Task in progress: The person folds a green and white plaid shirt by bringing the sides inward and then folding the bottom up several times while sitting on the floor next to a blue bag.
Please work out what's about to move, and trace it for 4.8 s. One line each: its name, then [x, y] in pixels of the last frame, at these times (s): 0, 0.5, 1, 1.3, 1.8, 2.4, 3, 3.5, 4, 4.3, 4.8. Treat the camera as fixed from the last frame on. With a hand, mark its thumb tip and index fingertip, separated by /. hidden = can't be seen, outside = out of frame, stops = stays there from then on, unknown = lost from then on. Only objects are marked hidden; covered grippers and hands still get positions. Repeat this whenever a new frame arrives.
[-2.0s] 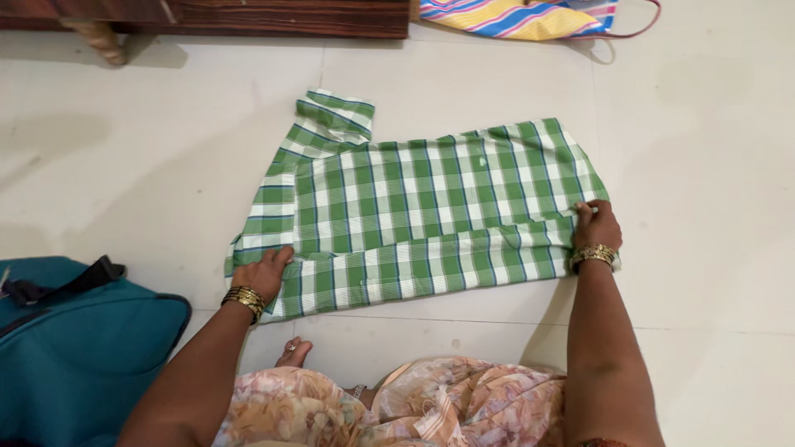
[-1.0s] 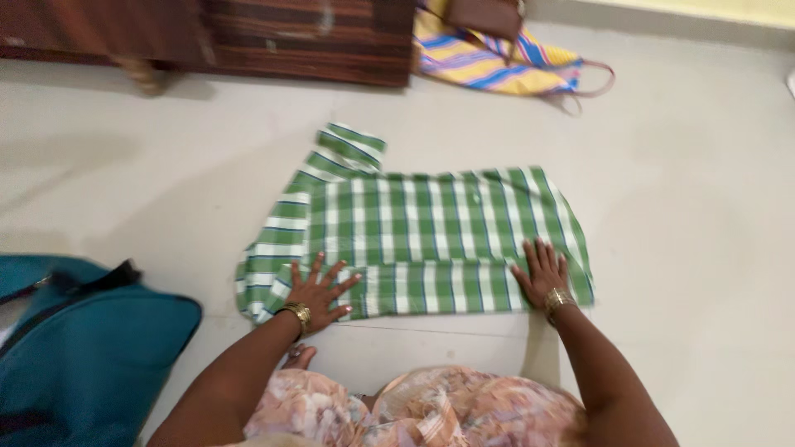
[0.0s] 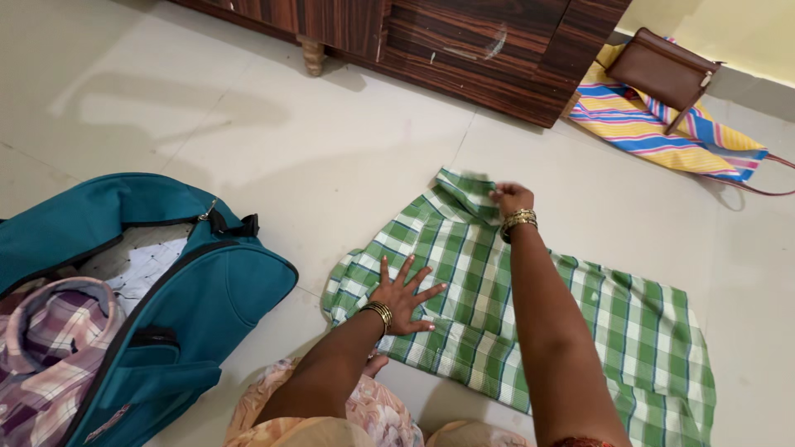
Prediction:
green and white plaid shirt: [509, 310] [520, 331] [513, 321] [517, 323] [521, 316] [522, 314] [513, 323] [515, 322] [519, 320] [521, 328] [510, 317]
left hand: [434, 328]/[443, 285] [437, 332]/[445, 289] [437, 327]/[445, 284] [442, 328]/[449, 284] [436, 299]/[439, 274] [436, 212]/[438, 203] [435, 266]/[429, 244] [450, 282]/[443, 238] [425, 280]/[422, 260] [410, 274]/[417, 274] [437, 292]/[438, 264]
right hand: [489, 199]/[495, 198] [470, 272]/[479, 250] [459, 282]/[466, 250] [630, 303]/[652, 282] [687, 300]/[691, 292] [686, 297]/[683, 287] [705, 337]/[702, 328] [638, 333]/[662, 312] [636, 356]/[632, 340] [671, 353]/[661, 350] [624, 320]/[637, 302]

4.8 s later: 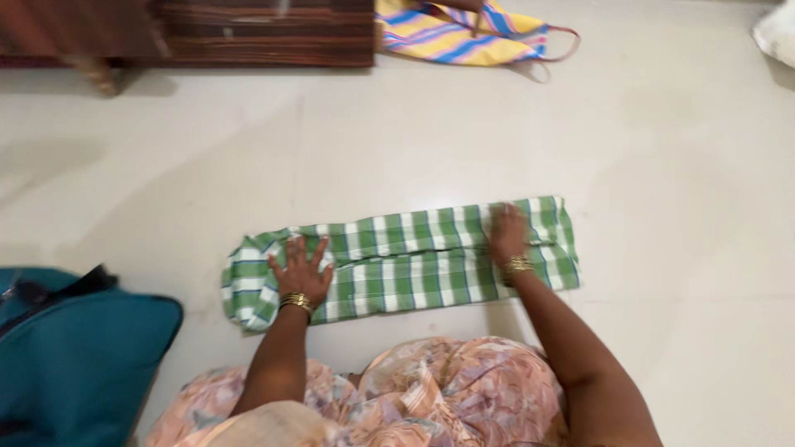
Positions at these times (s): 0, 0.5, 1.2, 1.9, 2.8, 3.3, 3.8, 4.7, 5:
green and white plaid shirt: [404, 261] [405, 258] [417, 258] [422, 265] [419, 259] [412, 255] [403, 252] [349, 288] [349, 288]
left hand: [330, 268]/[322, 242] [327, 257]/[325, 229] [328, 258]/[284, 221] [326, 256]/[263, 222] [316, 247]/[271, 214] [313, 250]/[275, 211] [284, 266]/[262, 246] [345, 357]/[333, 335] [395, 405]/[367, 396]
right hand: [494, 221]/[497, 202] [478, 234]/[489, 207] [514, 241]/[526, 217] [512, 250]/[528, 223] [534, 245]/[548, 221] [543, 234]/[567, 209] [535, 241]/[568, 240] [459, 251]/[464, 243] [493, 293]/[497, 283]

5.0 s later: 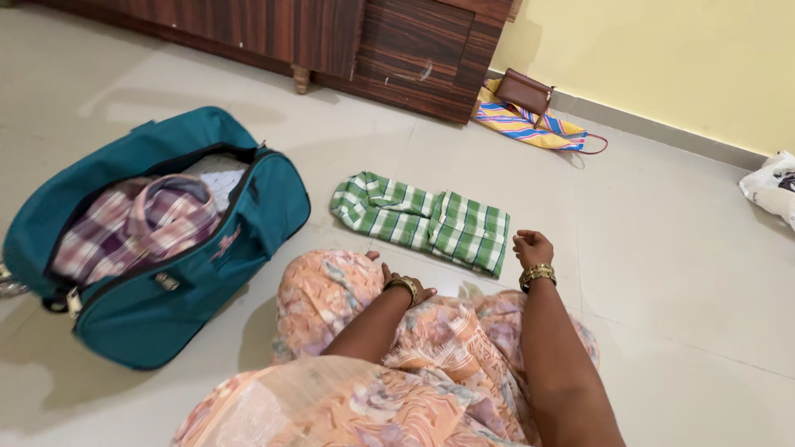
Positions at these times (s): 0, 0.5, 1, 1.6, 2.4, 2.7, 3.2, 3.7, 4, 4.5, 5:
green and white plaid shirt: [424, 222] [420, 224] [420, 218] [411, 226] [404, 235] [403, 236] [396, 244] [394, 240] [397, 238] stops
left hand: [436, 289]/[411, 291] [448, 314]/[437, 312] [434, 246]/[432, 244] [444, 249]/[444, 221] [475, 229]/[466, 219] [485, 225]/[475, 210] [457, 219]/[438, 201] [457, 218]/[442, 198] [459, 217]/[438, 196] [457, 220]/[437, 195] [407, 260]/[400, 254]
right hand: [515, 236]/[519, 233] [483, 219]/[490, 211] [455, 286]/[453, 260] [434, 231]/[445, 216] [473, 236]/[493, 227] [476, 243]/[492, 229] [469, 232]/[487, 225] [462, 218]/[476, 212] [461, 217]/[482, 211] [463, 217]/[482, 211] [456, 221]/[479, 215]

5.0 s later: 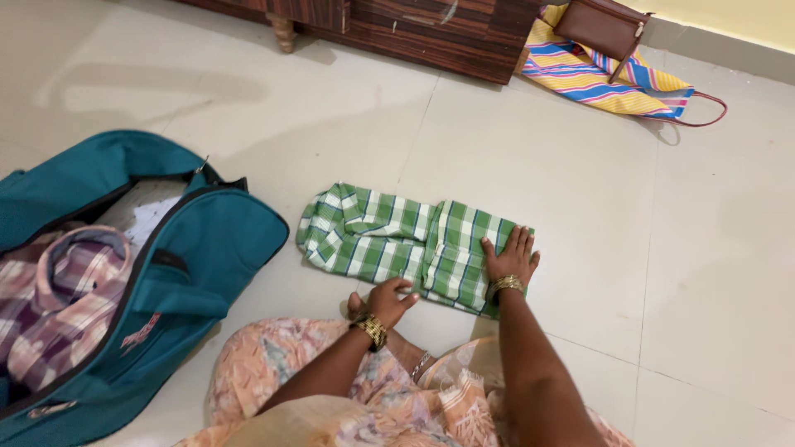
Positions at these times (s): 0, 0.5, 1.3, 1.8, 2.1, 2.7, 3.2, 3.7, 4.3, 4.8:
green and white plaid shirt: [415, 245] [401, 247] [403, 244] [402, 243] [405, 240] [399, 234] [400, 235] [400, 235] [400, 244] [393, 249]
left hand: [416, 296]/[408, 284] [424, 287]/[417, 281] [430, 285]/[417, 287] [418, 289]/[426, 278] [418, 287]/[425, 277] [423, 284]/[415, 267] [421, 285]/[415, 266] [422, 285]/[417, 265] [425, 285]/[415, 277] [469, 252]/[466, 235]
right hand: [486, 238]/[520, 227] [432, 292]/[436, 277] [429, 294]/[429, 289] [428, 326]/[443, 285] [496, 317]/[509, 287] [449, 285]/[499, 265] [455, 296]/[510, 268] [505, 309]/[563, 300] [508, 303]/[503, 285] [483, 273]/[483, 255]

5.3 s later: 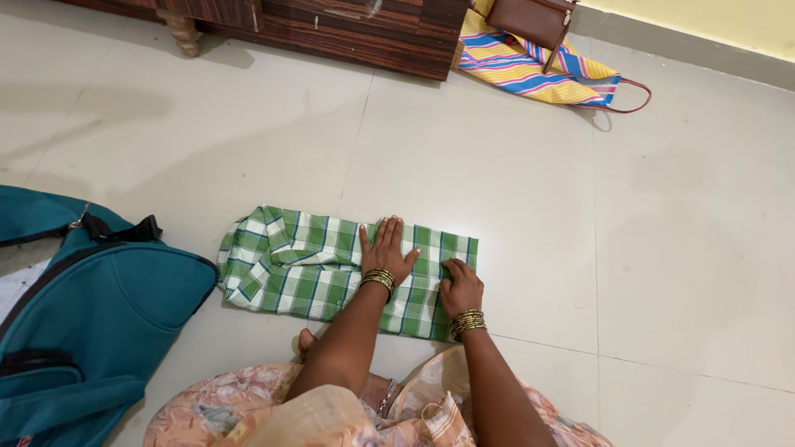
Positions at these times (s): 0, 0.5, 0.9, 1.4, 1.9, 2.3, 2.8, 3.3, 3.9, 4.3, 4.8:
green and white plaid shirt: [350, 271] [348, 270] [347, 271] [348, 271] [354, 270] [357, 272] [357, 268] [363, 273] [367, 275] [411, 260] [348, 268]
right hand: [448, 279]/[445, 262] [422, 255]/[426, 233] [428, 250]/[432, 232] [461, 249]/[464, 237] [419, 260]/[447, 243] [418, 261]/[448, 244] [420, 260]/[450, 242] [428, 256]/[457, 233] [459, 275]/[482, 280] [477, 234]/[504, 218] [381, 230]/[384, 226]

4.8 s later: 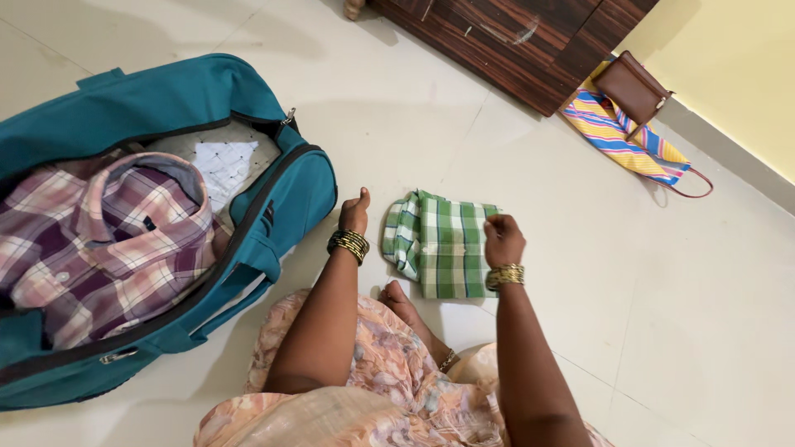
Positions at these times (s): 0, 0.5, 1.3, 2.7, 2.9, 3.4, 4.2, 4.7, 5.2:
green and white plaid shirt: [445, 246] [449, 245] [445, 233] [489, 251] [491, 246] [492, 254] [491, 264] [491, 260] [486, 252]
left hand: [366, 187]/[361, 216] [388, 200]/[381, 225] [392, 204]/[387, 229] [442, 265]/[436, 243] [444, 264]/[434, 246] [449, 271]/[436, 269] [449, 287]/[438, 281] [450, 286]/[442, 279] [443, 288]/[437, 279]
right hand: [487, 223]/[490, 221] [440, 294]/[440, 253] [396, 264]/[405, 231] [493, 307]/[494, 301] [505, 295]/[507, 291] [505, 293]/[508, 291] [509, 294]/[529, 284] [471, 219]/[470, 207] [460, 210]/[457, 205]

